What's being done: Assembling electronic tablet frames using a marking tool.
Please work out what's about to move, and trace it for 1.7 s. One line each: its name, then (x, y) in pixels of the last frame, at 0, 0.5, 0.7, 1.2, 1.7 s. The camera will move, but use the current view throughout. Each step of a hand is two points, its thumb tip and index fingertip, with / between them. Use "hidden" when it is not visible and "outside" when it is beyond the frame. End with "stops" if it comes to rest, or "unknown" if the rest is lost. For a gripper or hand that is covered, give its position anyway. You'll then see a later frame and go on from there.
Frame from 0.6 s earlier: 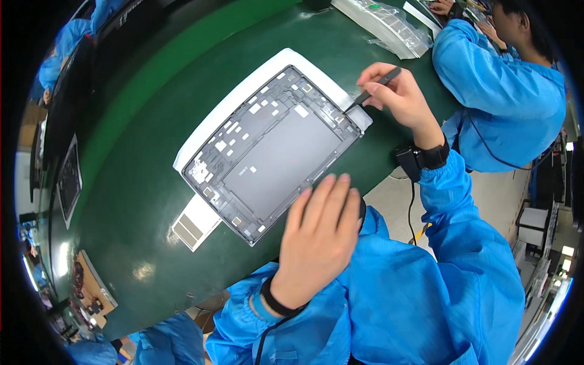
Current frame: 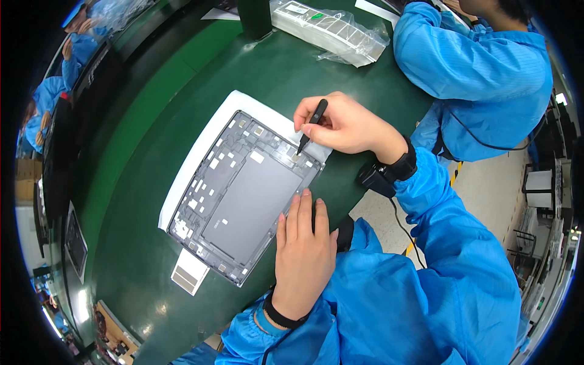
black tweezers: (311, 126) (310, 125) (311, 125) (341, 84) (326, 84)
left hand: (332, 235)/(320, 202) (333, 225)/(318, 192) (332, 199)/(311, 164) (340, 181)/(316, 149) (339, 171)/(312, 138)
right hand: (308, 131)/(301, 127) (306, 132)/(300, 128) (308, 132)/(300, 127) (335, 80)/(328, 78) (325, 77)/(314, 75)

